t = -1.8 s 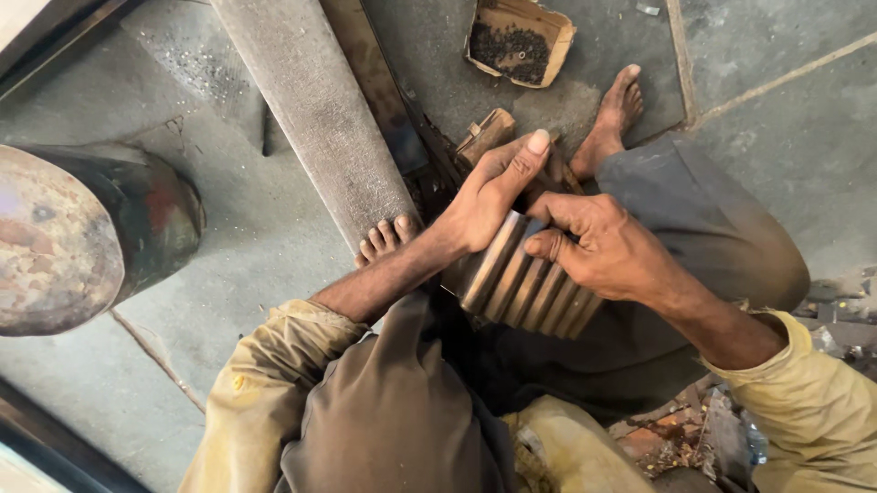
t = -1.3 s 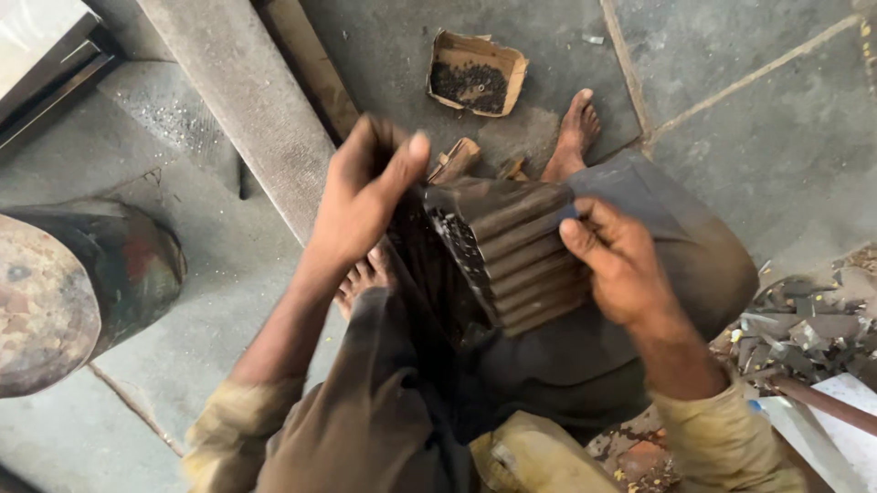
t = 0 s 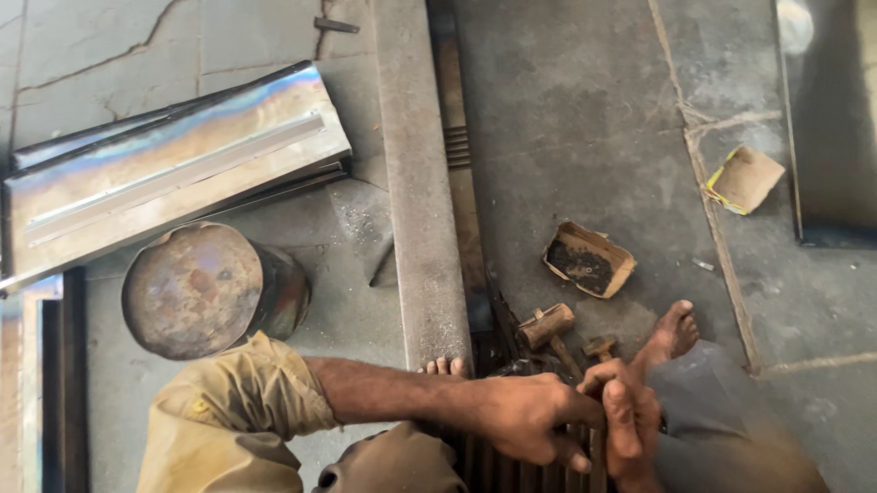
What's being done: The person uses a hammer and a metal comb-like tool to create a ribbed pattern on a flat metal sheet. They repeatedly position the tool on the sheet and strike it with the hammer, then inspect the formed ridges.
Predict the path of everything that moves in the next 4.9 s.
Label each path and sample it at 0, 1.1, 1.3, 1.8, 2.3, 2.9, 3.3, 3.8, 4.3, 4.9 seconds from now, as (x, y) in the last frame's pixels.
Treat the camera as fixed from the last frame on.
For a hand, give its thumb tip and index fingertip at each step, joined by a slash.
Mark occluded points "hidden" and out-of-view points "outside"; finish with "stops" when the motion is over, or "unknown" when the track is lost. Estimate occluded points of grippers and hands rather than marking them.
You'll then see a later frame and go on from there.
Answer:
U-bent ribbed metal sheet: (534, 466) (557, 389) (556, 382) (538, 369) (562, 359) (566, 323) (573, 323) (734, 291) outside outside
left hand: (583, 471)/(592, 443) (548, 283)/(537, 325) (557, 279)/(563, 288) (547, 267)/(563, 274) (546, 244)/(546, 250) (545, 326)/(549, 290) (547, 321)/(549, 286) (710, 317)/(743, 290) outside (551, 428)/(575, 410)
right hand: (619, 387)/(587, 392) (638, 339)/(634, 328) (571, 347)/(570, 327) (541, 335)/(544, 341) (577, 334)/(568, 326) (586, 330)/(584, 293) (609, 319)/(623, 288) (522, 308)/(572, 287) outside outside

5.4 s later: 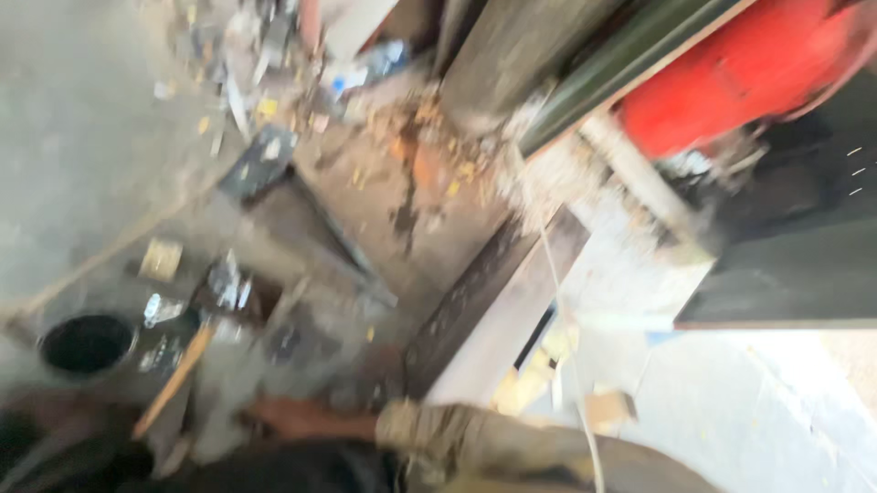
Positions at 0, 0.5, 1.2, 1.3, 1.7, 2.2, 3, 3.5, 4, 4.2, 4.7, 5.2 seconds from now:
steel hammer with wooden handle: (174, 379) (174, 379) (174, 379) (174, 379) (174, 379) (125, 414) outside outside outside outside outside outside
right hand: (220, 398)/(230, 371) outside outside outside outside (140, 466)/(98, 452) outside outside outside outside outside outside

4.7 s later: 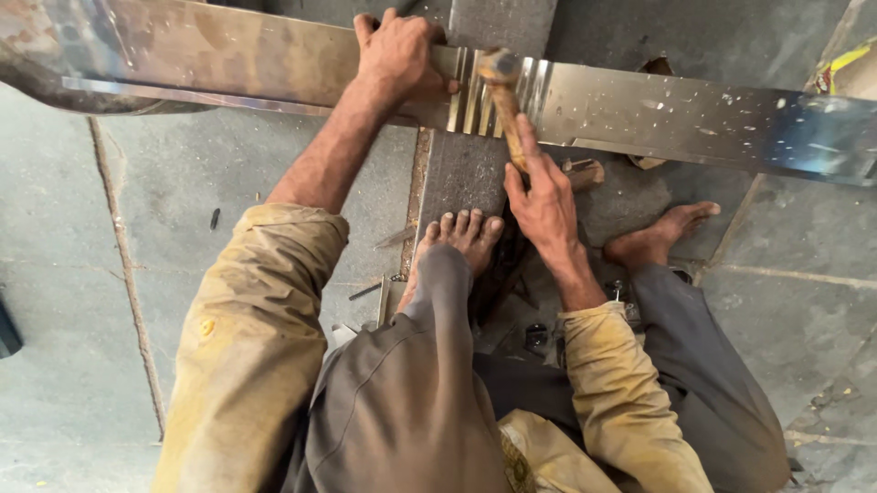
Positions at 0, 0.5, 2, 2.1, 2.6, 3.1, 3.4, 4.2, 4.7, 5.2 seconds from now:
steel hammer with wooden handle: (510, 120) (489, 163) (537, 146) (522, 157) (553, 148) (528, 144) (533, 166) (552, 120) (533, 163) (576, 229)
left hand: (448, 92)/(435, 45) (452, 86)/(439, 40) (438, 87)/(438, 42) (440, 84)/(434, 40) (459, 89)/(439, 43) (469, 85)/(435, 53) stops
right hand: (511, 168)/(536, 118) (508, 207)/(518, 162) (523, 195)/(544, 148) (522, 202)/(539, 156) (535, 196)/(568, 149) (522, 189)/(547, 143) (524, 209)/(549, 165) (527, 169)/(561, 121) (525, 209)/(547, 167) (564, 266)/(589, 241)

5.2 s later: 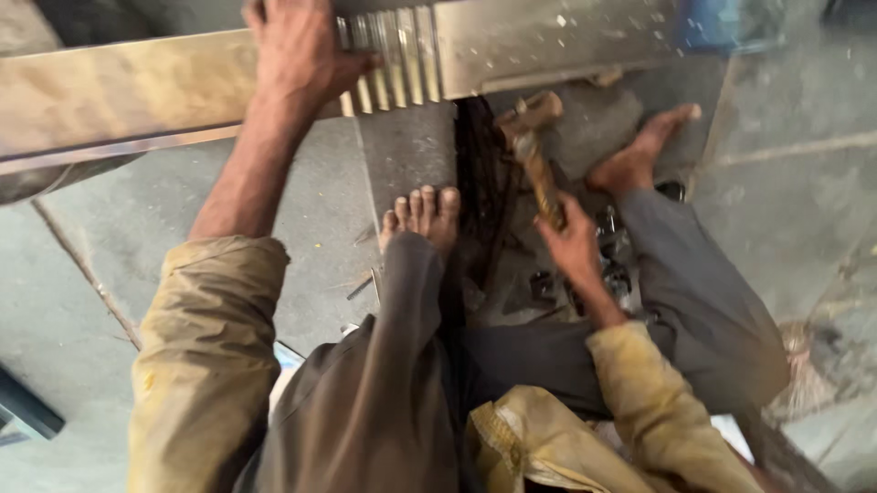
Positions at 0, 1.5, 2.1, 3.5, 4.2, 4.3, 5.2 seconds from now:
long metal strip with ribbed middle: hidden (408, 57) (390, 71) (326, 174) outside outside (364, 83)
steel hammer with wooden handle: (539, 178) (591, 198) stops
rusty grooved metal bar: hidden (453, 52) (431, 45) (435, 64) (489, 97) (488, 149) (427, 20)
right hand: (541, 218)/(559, 186) (440, 129)/(480, 46) (503, 98)/(501, 79) (408, 161)/(452, 97) (485, 169)/(506, 123) (492, 201)/(501, 159) (412, 99)/(444, 28)

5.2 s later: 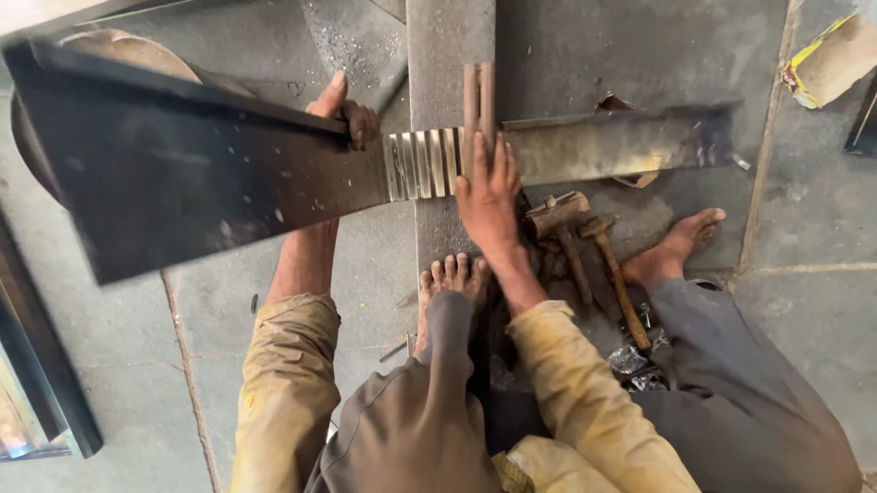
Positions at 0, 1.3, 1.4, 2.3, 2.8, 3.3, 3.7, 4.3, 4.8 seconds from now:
long metal strip with ribbed middle: (428, 163) (498, 158) (506, 148) (429, 199) (431, 201) (416, 241) (459, 174) (787, 192) (731, 364)
rusty grooved metal bar: (480, 126) (470, 96) (467, 84) (470, 179) (468, 179) (469, 142) hidden hidden hidden
left hand: (331, 86)/(352, 126) (564, 184)/(564, 164) (538, 157)/(534, 140) (473, 141)/(460, 105) (471, 139)/(457, 105) (467, 143)/(447, 98) (524, 223)/(516, 206) (643, 141)/(665, 135) (739, 330)/(762, 251)
right hand: (462, 181)/(492, 132) (544, 184)/(545, 176) (530, 186)/(539, 175) (513, 212)/(513, 201) (498, 227)/(507, 223) (465, 231)/(494, 178) (499, 223)/(516, 182) (813, 280)/(831, 234) outside/(874, 276)

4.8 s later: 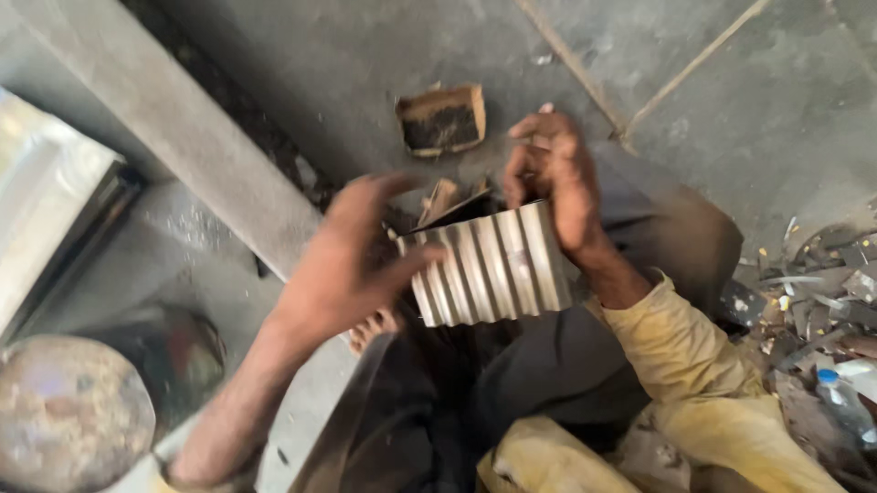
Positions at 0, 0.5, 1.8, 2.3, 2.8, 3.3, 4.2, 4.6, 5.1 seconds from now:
long metal strip with ribbed middle: (486, 266) (489, 324) (464, 301) (496, 291) (450, 276) (449, 329) (447, 261) (444, 277) (455, 280)
left hand: (437, 251)/(411, 187) (505, 307)/(514, 274) (412, 192)/(444, 210) (412, 177)/(438, 186) (448, 245)/(449, 206) (471, 301)/(477, 257) (352, 194)/(394, 215) (385, 187)/(409, 230) (393, 188)/(421, 224)
right hand: (576, 145)/(524, 129) (520, 200)/(475, 204) (445, 280)/(459, 269) (490, 258)/(490, 257) (532, 215)/(526, 216) (477, 203)/(465, 226) (506, 163)/(500, 189) (433, 243)/(441, 226) (433, 249)/(436, 239)

